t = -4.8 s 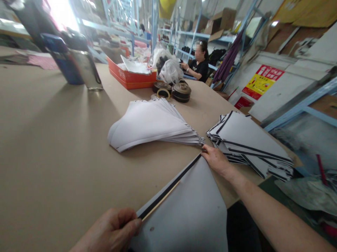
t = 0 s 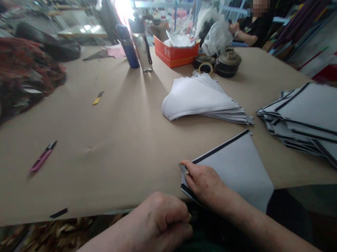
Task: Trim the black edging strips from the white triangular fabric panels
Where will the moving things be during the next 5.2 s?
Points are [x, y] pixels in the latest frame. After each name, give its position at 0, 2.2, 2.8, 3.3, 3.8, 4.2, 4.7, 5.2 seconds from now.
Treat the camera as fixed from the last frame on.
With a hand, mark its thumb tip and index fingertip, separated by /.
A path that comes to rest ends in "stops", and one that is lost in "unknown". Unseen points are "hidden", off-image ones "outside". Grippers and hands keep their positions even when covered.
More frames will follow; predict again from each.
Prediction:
white triangular fabric panel: [234, 172] outside stops
white triangular fabric panel: [190, 98] [190, 98] [186, 98] [196, 126] [211, 138] [210, 139] [213, 146] [219, 140]
yellow-handled knife: [185, 170] hidden [212, 106] [230, 142] [246, 162] [245, 167] [258, 174] [232, 169]
long black edging tape: hidden [181, 146] [181, 147] [178, 148] [186, 147] [200, 156] [209, 179] [223, 189]
right hand: [189, 174]/[181, 163] [269, 94]/[263, 93] [211, 108]/[208, 107] [230, 142]/[228, 146] [246, 163]/[239, 161] [246, 168]/[238, 166] [251, 176]/[248, 178] [229, 171]/[217, 177]

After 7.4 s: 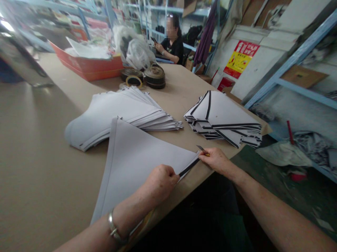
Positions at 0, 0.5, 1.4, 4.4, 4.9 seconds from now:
yellow-handled knife: [203, 151] [200, 154] [200, 149] [188, 152] [115, 226]
long black edging tape: [187, 169] [187, 169] [187, 169] outside outside
right hand: [200, 157]/[198, 159] [198, 156]/[198, 160] [200, 155]/[199, 151] [184, 158]/[184, 158] [106, 229]/[104, 237]

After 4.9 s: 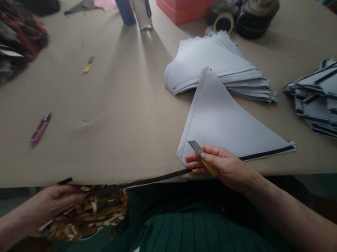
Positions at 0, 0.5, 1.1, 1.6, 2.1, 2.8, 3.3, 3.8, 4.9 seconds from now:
white triangular fabric panel: [221, 126] [221, 126] [221, 126] [221, 126] [221, 126] [223, 136] [237, 167] [248, 162] [248, 162]
yellow-handled knife: [202, 156] [201, 169] [192, 170] [193, 170] [300, 138] [249, 115] [278, 175] [263, 163] [287, 106]
long black edging tape: [137, 183] [168, 179] [183, 173] [201, 179] [204, 174] [202, 174] [217, 176] [236, 177] [217, 143]
right hand: [198, 154]/[191, 158] [207, 175]/[205, 185] [198, 177]/[197, 177] [203, 176]/[202, 181] [292, 129]/[297, 133] [252, 123]/[254, 127] [275, 179]/[284, 188] [254, 168]/[241, 161] [276, 111]/[277, 116]

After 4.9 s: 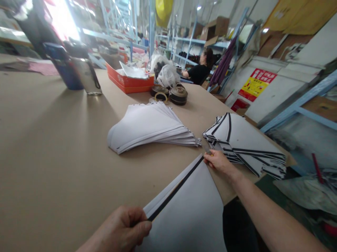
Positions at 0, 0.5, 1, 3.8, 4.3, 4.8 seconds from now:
yellow-handled knife: [207, 150] [205, 150] [204, 150] [183, 176] [184, 176] [147, 215]
long black edging tape: [166, 202] [163, 200] [160, 198] outside outside outside
right hand: [203, 155]/[205, 157] [202, 155]/[204, 156] [201, 155]/[202, 156] [178, 180]/[183, 179] [179, 180]/[183, 179] [144, 218]/[146, 218]

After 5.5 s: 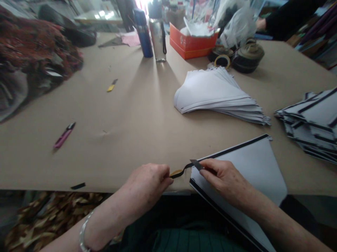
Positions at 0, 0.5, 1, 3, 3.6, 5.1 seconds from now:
white triangular fabric panel: [205, 91] [205, 91] [205, 91] [205, 91] [200, 90] [215, 137]
yellow-handled knife: [199, 166] [200, 179] [206, 175] outside hidden [223, 158]
long black edging tape: [180, 172] [182, 176] [214, 175] [199, 149] [199, 150] [224, 184]
left hand: [169, 178]/[163, 186] [172, 185]/[167, 194] [207, 184]/[204, 197] [197, 161]/[198, 165] [195, 159]/[195, 167] [219, 203]/[213, 211]
right hand: [202, 169]/[196, 172] [197, 173]/[191, 161] [203, 170]/[198, 153] outside [223, 102]/[219, 102] [219, 164]/[209, 164]

